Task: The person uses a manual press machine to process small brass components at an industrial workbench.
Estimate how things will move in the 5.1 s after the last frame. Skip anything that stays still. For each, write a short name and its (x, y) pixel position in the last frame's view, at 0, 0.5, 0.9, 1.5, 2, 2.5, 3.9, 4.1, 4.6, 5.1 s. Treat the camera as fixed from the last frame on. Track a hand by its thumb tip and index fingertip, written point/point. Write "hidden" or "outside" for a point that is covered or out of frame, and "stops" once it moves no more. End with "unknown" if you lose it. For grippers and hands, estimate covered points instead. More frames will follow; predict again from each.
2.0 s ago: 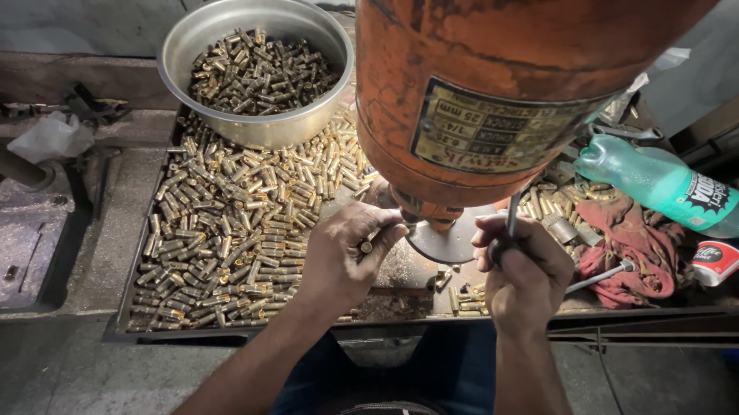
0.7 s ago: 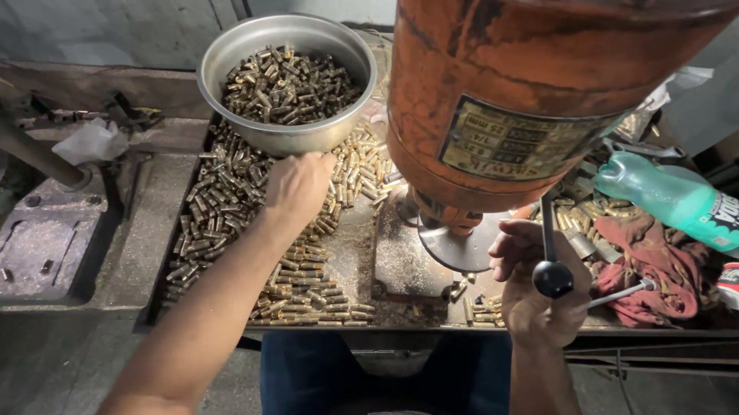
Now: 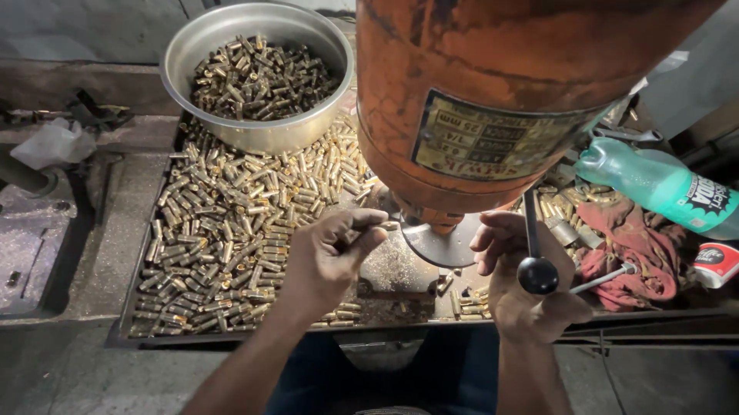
press lever with black ball knob: (536, 267) (522, 265) (503, 251) (538, 263) (534, 262) (533, 261) (506, 252) (533, 266) stops
small brass cylinder: (389, 226) (409, 233) (410, 236) hidden hidden hidden hidden hidden hidden hidden
left hand: (383, 234)/(386, 219) (402, 239)/(399, 221) (403, 240)/(400, 224) (334, 202)/(334, 199) (310, 209)/(315, 211) (314, 213)/(315, 207) (402, 238)/(397, 223) (400, 239)/(401, 223) (323, 206)/(326, 204) (313, 215)/(313, 211)
right hand: (596, 319)/(494, 217) (553, 282)/(497, 219) (518, 266)/(497, 229) (583, 305)/(499, 214) (573, 303)/(495, 213) (575, 299)/(495, 213) (513, 256)/(500, 217) (569, 291)/(496, 214) (577, 301)/(497, 212) (570, 299)/(495, 217)

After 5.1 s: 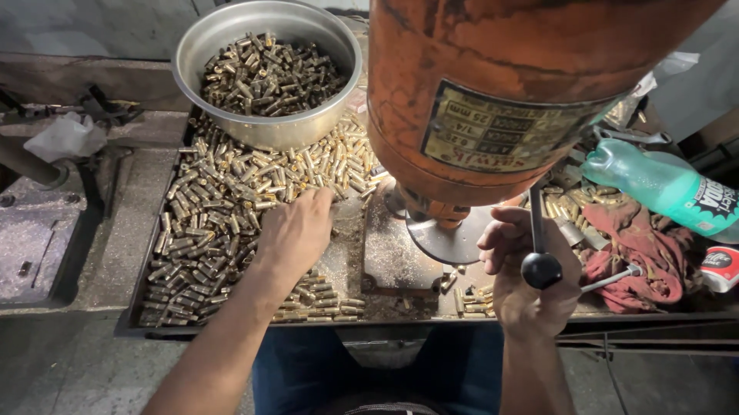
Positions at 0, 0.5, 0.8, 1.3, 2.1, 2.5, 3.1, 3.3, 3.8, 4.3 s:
press lever with black ball knob: (540, 262) (542, 262) (541, 263) (541, 263) (508, 242) (543, 260) (541, 260) (541, 262) (542, 262) (516, 250)
small brass cylinder: hidden hidden hidden (416, 225) (416, 225) (394, 209) hidden hidden hidden hidden
left hand: (320, 210)/(319, 206) (325, 231)/(330, 223) (352, 223)/(350, 217) (408, 232)/(403, 216) (407, 232)/(404, 216) (376, 216)/(378, 207) (328, 239)/(317, 227) (358, 228)/(349, 214) (409, 231)/(406, 217) (410, 233)/(406, 218)
right hand: (581, 298)/(504, 215) (582, 297)/(504, 213) (584, 300)/(503, 212) (587, 305)/(499, 211) (519, 252)/(505, 216) (583, 296)/(509, 210) (580, 298)/(505, 210) (573, 294)/(506, 211) (597, 309)/(503, 208) (529, 262)/(505, 217)

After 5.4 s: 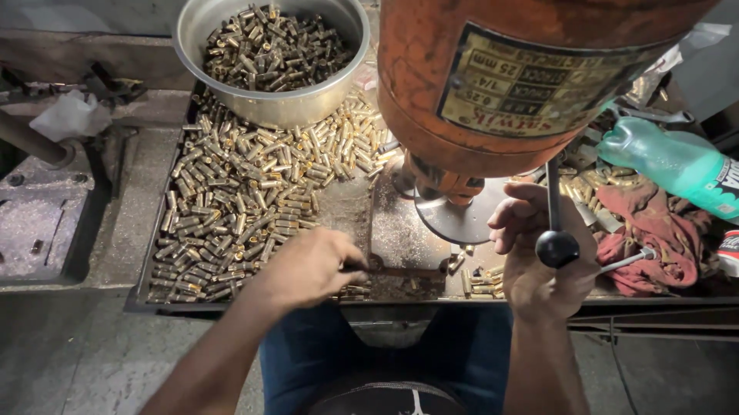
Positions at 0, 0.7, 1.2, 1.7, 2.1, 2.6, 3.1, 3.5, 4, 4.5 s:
press lever with black ball knob: (557, 241) (556, 244) (557, 244) (534, 238) (522, 227) (559, 242) (555, 239) (554, 244) (556, 245) (530, 238)
small brass cylinder: hidden hidden (420, 204) (422, 206) (423, 207) (406, 198) hidden hidden hidden hidden
left hand: (368, 281)/(368, 265) (382, 256)/(371, 242) (415, 212)/(411, 198) (416, 212)/(412, 194) (416, 213)/(413, 196) (394, 204)/(392, 194) (342, 289)/(375, 287) (365, 267)/(372, 253) (416, 212)/(413, 195) (415, 214)/(412, 196)
right hand: (604, 280)/(512, 194) (605, 285)/(517, 193) (607, 281)/(521, 191) (554, 253)/(513, 199) (540, 245)/(517, 202) (606, 282)/(521, 189) (600, 279)/(516, 195) (591, 274)/(517, 194) (609, 287)/(515, 189) (547, 251)/(516, 196)

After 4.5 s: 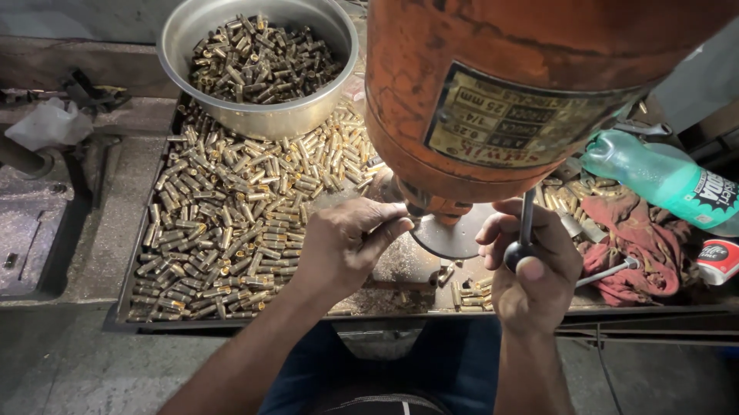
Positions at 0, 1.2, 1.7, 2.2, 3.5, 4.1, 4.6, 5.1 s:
press lever with black ball knob: (521, 250) (548, 253) (545, 253) (543, 253) (516, 248) (543, 256) stops
left hand: (407, 227)/(403, 208) (346, 252)/(349, 239) (324, 292)/(344, 274) (342, 295)/(351, 281) (404, 228)/(400, 212) (400, 229)/(403, 210) (343, 247)/(346, 237) (327, 268)/(325, 267)
right hand: (537, 264)/(505, 208) (586, 293)/(509, 207) (582, 295)/(505, 208) (582, 292)/(503, 208) (528, 261)/(504, 213) (576, 287)/(510, 204) (588, 290)/(510, 206) (580, 284)/(514, 211)

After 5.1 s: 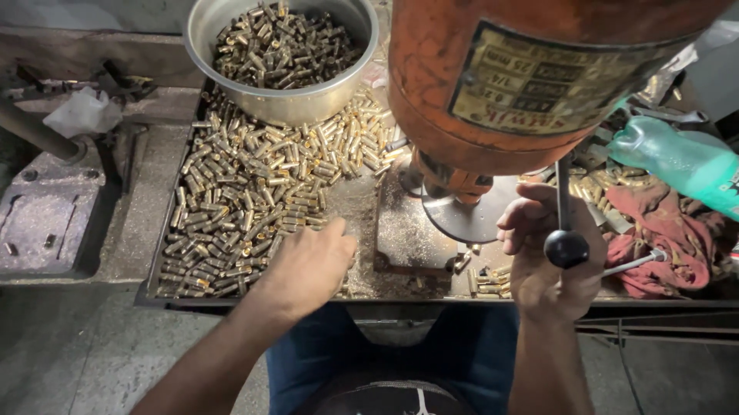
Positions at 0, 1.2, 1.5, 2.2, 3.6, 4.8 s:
press lever with black ball knob: (566, 241) (567, 240) (565, 240) (534, 230) (565, 238) (549, 238)
small brass cylinder: hidden (413, 192) (428, 201) (430, 205) hidden hidden
left hand: (342, 254)/(339, 253) (405, 204)/(410, 190) (421, 207)/(418, 196) (423, 212)/(417, 197) (348, 253)/(344, 243) (426, 209)/(420, 192)
right hand: (600, 269)/(532, 197) (619, 288)/(523, 183) (632, 295)/(527, 185) (547, 241)/(535, 190) (607, 276)/(525, 190) (574, 251)/(530, 187)

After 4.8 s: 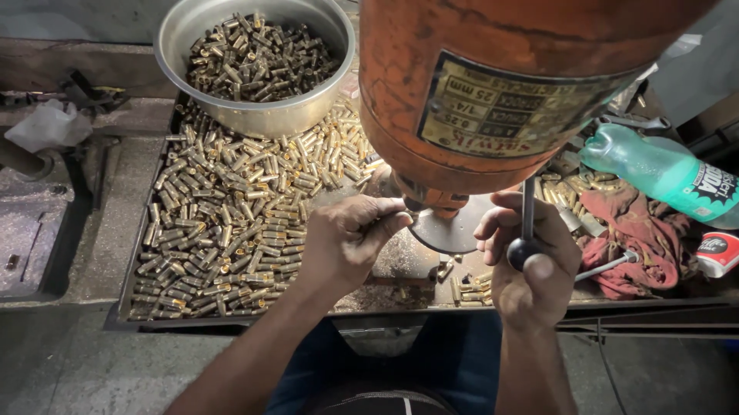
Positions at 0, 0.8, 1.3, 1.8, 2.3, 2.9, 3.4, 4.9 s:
press lever with black ball knob: (524, 248) (541, 253) (547, 249) (552, 254) (551, 246) (556, 254) (557, 261) (516, 228)
small brass cylinder: (412, 214) (412, 216) (294, 41) hidden hidden hidden hidden hidden
small brass cylinder: hidden hidden hidden hidden hidden hidden (385, 201) (411, 217)
left hand: (406, 221)/(401, 204) (406, 223)/(404, 206) (288, 38)/(279, 36) (276, 63)/(260, 56) (316, 53)/(327, 28) (320, 183)/(341, 175) (372, 207)/(377, 198) (405, 224)/(402, 208)
right hand: (548, 262)/(505, 198) (585, 288)/(502, 200) (587, 277)/(503, 199) (586, 282)/(517, 200) (595, 282)/(506, 201) (605, 282)/(546, 247) (621, 275)/(553, 246) (522, 243)/(505, 229)

